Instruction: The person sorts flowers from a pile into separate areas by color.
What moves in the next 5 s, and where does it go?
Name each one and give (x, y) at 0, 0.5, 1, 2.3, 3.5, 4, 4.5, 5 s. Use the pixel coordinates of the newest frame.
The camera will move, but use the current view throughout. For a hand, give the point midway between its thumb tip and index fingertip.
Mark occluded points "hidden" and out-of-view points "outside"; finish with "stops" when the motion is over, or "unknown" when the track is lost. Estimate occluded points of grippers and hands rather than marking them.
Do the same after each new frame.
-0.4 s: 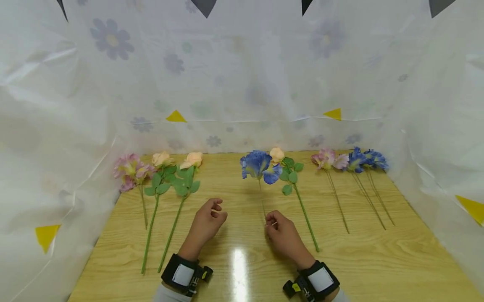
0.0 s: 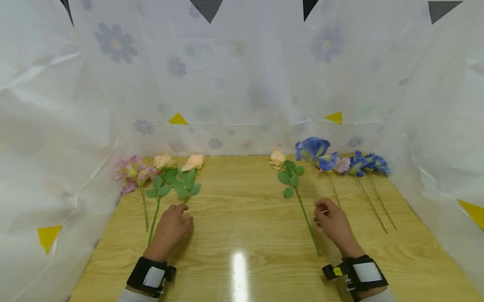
blue iris flower: (314, 158) (386, 157) (371, 165) stops
peach rose with leaves: (187, 194) (187, 194) (185, 194) (216, 183) (231, 182) (239, 182) (277, 178) (302, 183)
left hand: (194, 213) (185, 220) (184, 215) (218, 193) (237, 196) (238, 196) (199, 201) (170, 202)
right hand: (319, 207) (392, 200) (385, 206) (302, 201) (241, 229) (247, 226) (284, 216) (314, 215)

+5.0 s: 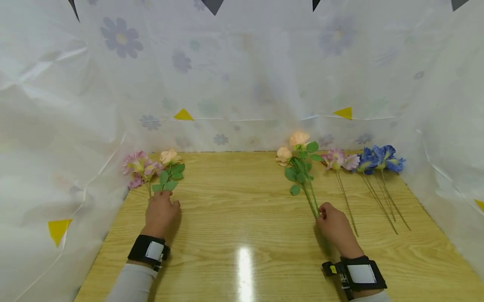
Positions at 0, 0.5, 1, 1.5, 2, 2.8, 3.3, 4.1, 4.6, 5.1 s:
peach rose with leaves: (166, 187) (165, 188) (170, 192) (169, 192) (172, 184) (211, 182) (228, 180) (243, 181) (265, 178) (302, 179)
left hand: (176, 198) (170, 203) (166, 208) (165, 213) (173, 200) (214, 195) (234, 193) (243, 197) (208, 203) (160, 200)
right hand: (321, 214) (327, 219) (326, 217) (326, 216) (323, 210) (278, 214) (249, 222) (253, 226) (275, 219) (316, 212)

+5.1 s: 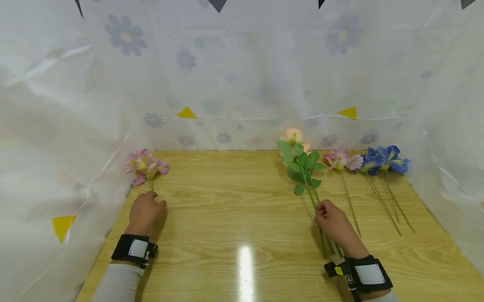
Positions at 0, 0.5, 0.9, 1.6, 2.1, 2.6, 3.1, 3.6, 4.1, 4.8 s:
peach rose with leaves: (305, 179) (314, 182) stops
pink iris flower: (141, 163) (140, 162) (143, 162) (150, 160) (177, 150) (196, 148) (240, 161) (262, 173) (264, 176) (294, 167)
pink iris flower: (156, 169) (156, 169) (156, 169) (164, 170) (191, 172) stops
left hand: (162, 199) (149, 202) (147, 208) (154, 196) (178, 188) (198, 192) (235, 205) (259, 220) (266, 226) (225, 210)
right hand: (318, 212) (334, 216) (330, 218) (331, 213) (321, 207) (306, 209) (278, 207) (261, 202) (267, 202) (301, 190)

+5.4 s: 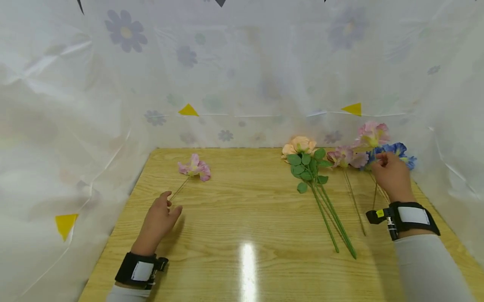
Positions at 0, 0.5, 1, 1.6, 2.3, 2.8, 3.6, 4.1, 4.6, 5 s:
pink iris flower: (373, 138) (356, 155) stops
pink iris flower: (194, 170) (194, 170) (194, 170) (194, 169) (209, 162) (229, 144) (267, 151) (267, 153) (282, 148) (323, 127)
left hand: (179, 200) (180, 205) (175, 196) (171, 203) (191, 201) (223, 192) (266, 205) (267, 206) (259, 210) (256, 211)
right hand: (378, 161) (365, 173) (362, 175) (364, 176) (335, 173) (304, 175) (267, 177) (267, 180) (283, 175) (325, 155)

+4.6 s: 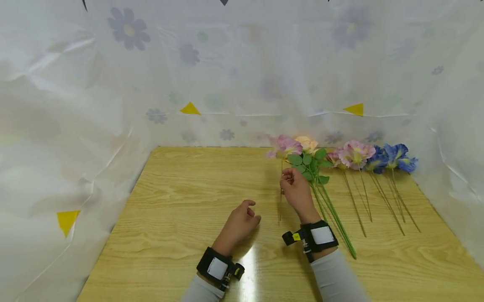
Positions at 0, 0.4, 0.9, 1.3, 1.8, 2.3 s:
pink iris flower: (284, 148) (324, 128) (373, 130) (365, 146) stops
right hand: (284, 175) (326, 155) (380, 154) (368, 168) (362, 172) unknown

